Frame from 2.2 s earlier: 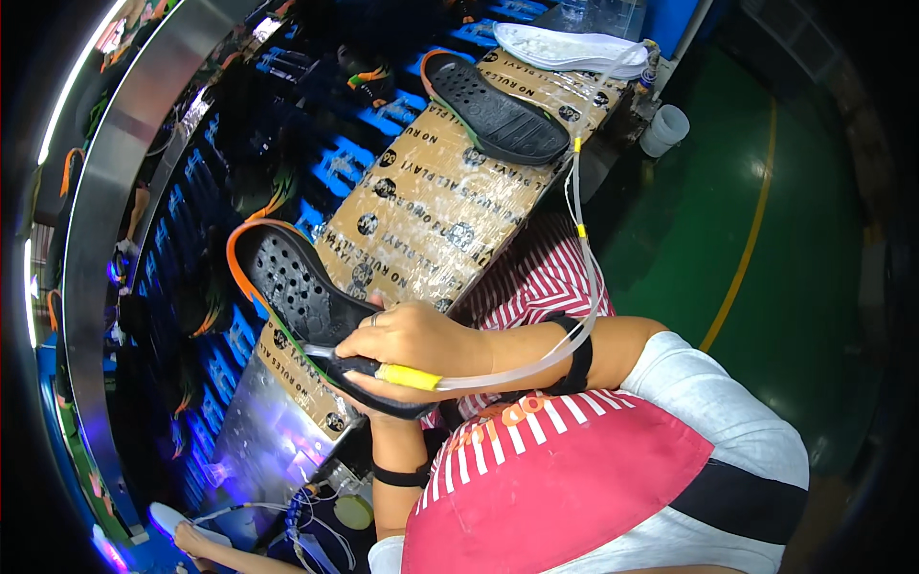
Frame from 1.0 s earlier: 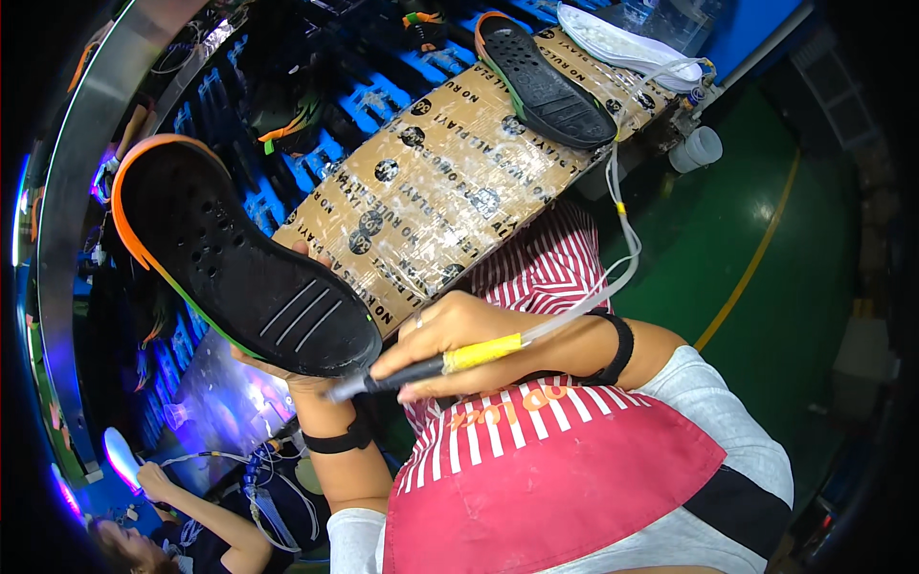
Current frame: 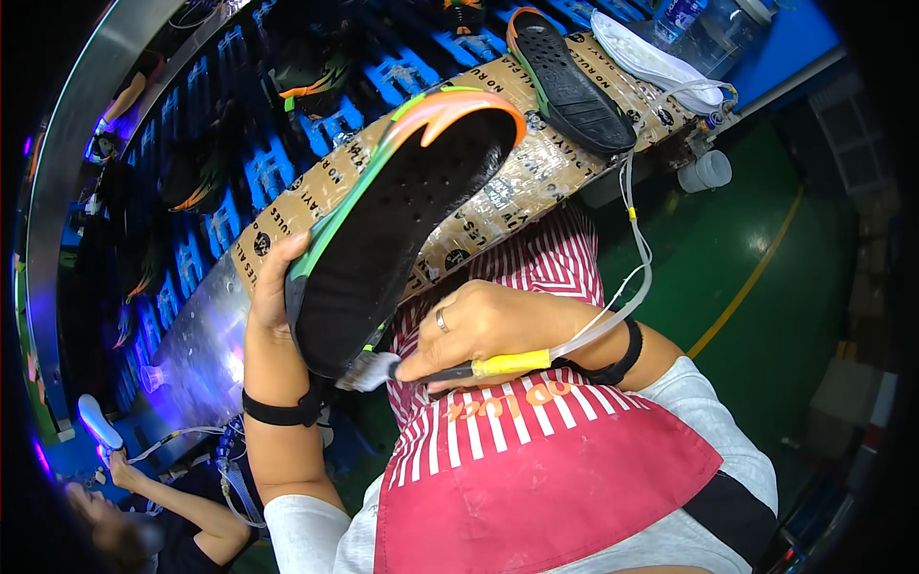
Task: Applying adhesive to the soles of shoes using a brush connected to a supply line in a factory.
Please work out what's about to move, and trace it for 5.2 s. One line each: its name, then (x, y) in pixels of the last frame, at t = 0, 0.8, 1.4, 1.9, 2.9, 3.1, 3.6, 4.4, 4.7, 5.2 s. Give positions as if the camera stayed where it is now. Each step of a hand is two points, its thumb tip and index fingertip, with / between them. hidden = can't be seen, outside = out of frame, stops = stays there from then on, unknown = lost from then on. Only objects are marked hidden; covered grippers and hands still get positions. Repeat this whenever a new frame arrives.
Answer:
glue brush with black and yellow handle: (442, 372) (435, 357) (441, 346) (443, 345) (470, 246) (470, 239) (467, 248) (530, 156) stops
black sole with orange and green trim: (385, 230) (395, 281) (377, 277) (381, 260) (410, 269) (407, 266) (380, 264) (328, 289) (321, 285) (320, 291)
left hand: (300, 235)/(351, 217) (344, 235)/(371, 247) (315, 240)/(346, 247) (321, 225)/(356, 232) (342, 270)/(394, 260) (340, 268)/(394, 257) (313, 287)/(357, 258) (315, 352)/(332, 312) (310, 348)/(333, 305) (268, 359)/(310, 300)
right hand: (444, 379)/(406, 374) (450, 361)/(413, 361) (449, 352)/(426, 342) (436, 352)/(416, 335) (450, 265)/(438, 248) (452, 255)/(440, 241) (453, 264)/(444, 232) (536, 152)/(522, 144) (538, 150)/(522, 141) (548, 152)/(532, 142)

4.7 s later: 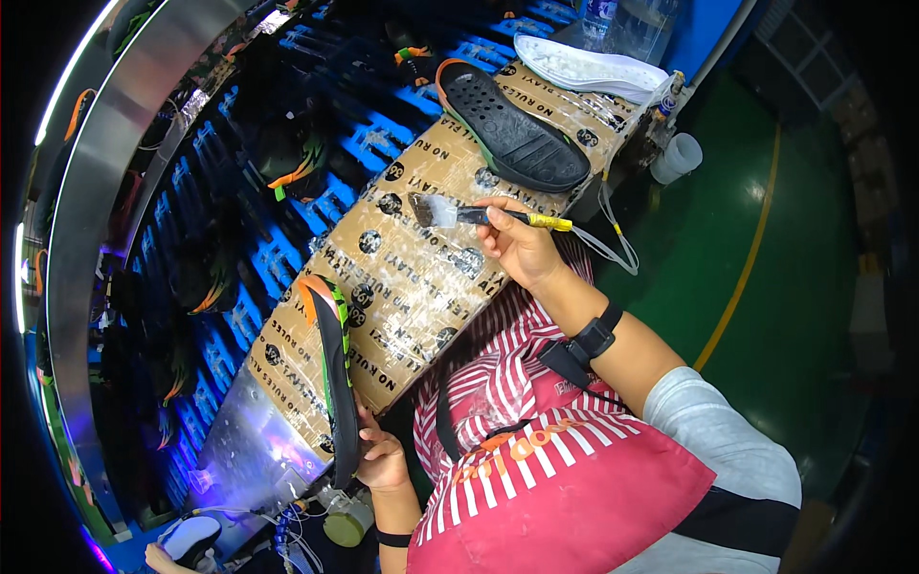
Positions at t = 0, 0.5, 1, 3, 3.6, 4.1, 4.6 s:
black sole with orange and green trim: (335, 377) (327, 390) (267, 446) stops
black sole with orange and green trim: hidden hidden hidden (43, 356) hidden (389, 363) (403, 364)
left hand: (339, 433)/(350, 392) (302, 451)/(327, 394) (333, 470)/(337, 448) (51, 379)/(46, 385) unknown

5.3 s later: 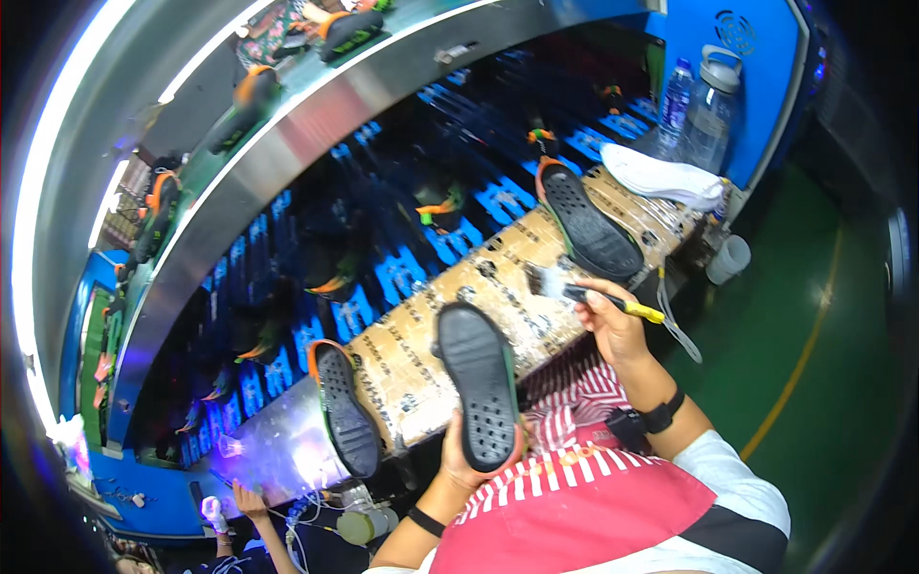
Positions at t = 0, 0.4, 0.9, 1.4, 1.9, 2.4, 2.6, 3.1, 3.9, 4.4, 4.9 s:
glue brush with black and yellow handle: (592, 296) (515, 367) (443, 402) (467, 416) (464, 421) (470, 436) (468, 443) (479, 439) (483, 443) (497, 441) (491, 431)
black sole with orange and green trim: (480, 385) (428, 372) (441, 361) (423, 367) (404, 365) (368, 367) (358, 368) (345, 359) (395, 345) (455, 350) (473, 358)
left hand: (452, 406)/(512, 404) (410, 405)/(474, 376) (436, 403)/(470, 382) (419, 405)/(455, 384) (401, 403)/(435, 384) (369, 396)/(403, 362) (359, 401)/(393, 362) (344, 403)/(390, 361) (369, 390)/(399, 361) (407, 370)/(432, 370) (426, 372)/(449, 376)
right hand: (592, 294)/(580, 282) (504, 380)/(492, 361) (441, 394)/(432, 375) (452, 415)/(441, 396) (453, 419)/(445, 404) (456, 451)/(439, 435) (455, 454)/(440, 437) (466, 459)/(447, 442) (475, 460)/(455, 445) (488, 459)/(463, 448) (479, 447)/(459, 431)

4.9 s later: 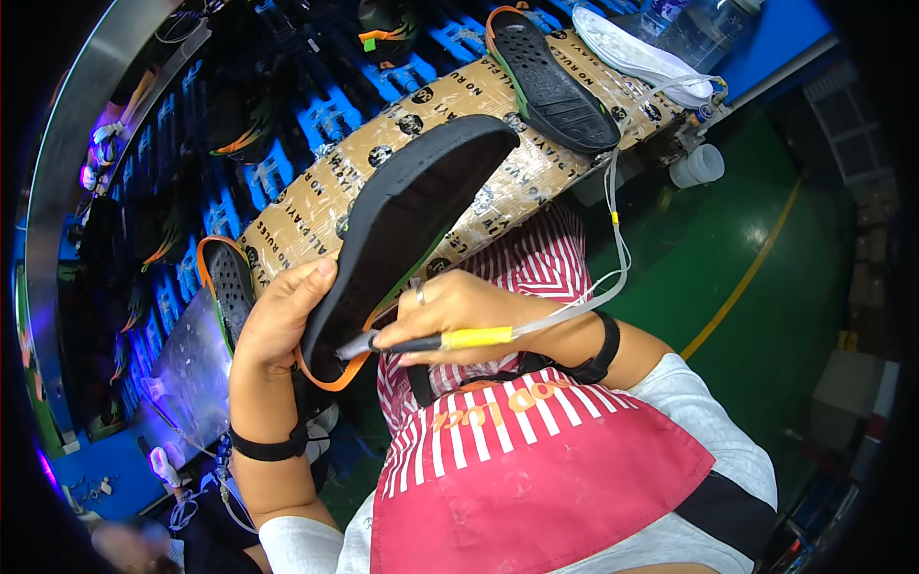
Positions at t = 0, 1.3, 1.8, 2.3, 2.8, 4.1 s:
glue brush with black and yellow handle: (424, 342) (463, 243) (369, 208) (375, 202) (352, 220) (363, 346)
black sole with orange and green trim: (395, 237) (354, 302) (355, 277) (350, 270) (344, 272) (281, 242)
left hand: (330, 261)/(363, 263) (311, 323)/(363, 286) (329, 331)/(373, 299) (334, 332)/(372, 299) (333, 336)/(365, 303) (279, 268)/(296, 222)
right hand: (409, 364)/(381, 345) (434, 259)/(420, 234) (351, 207)/(365, 189) (355, 202)/(362, 185) (333, 222)/(338, 205) (344, 378)/(332, 348)

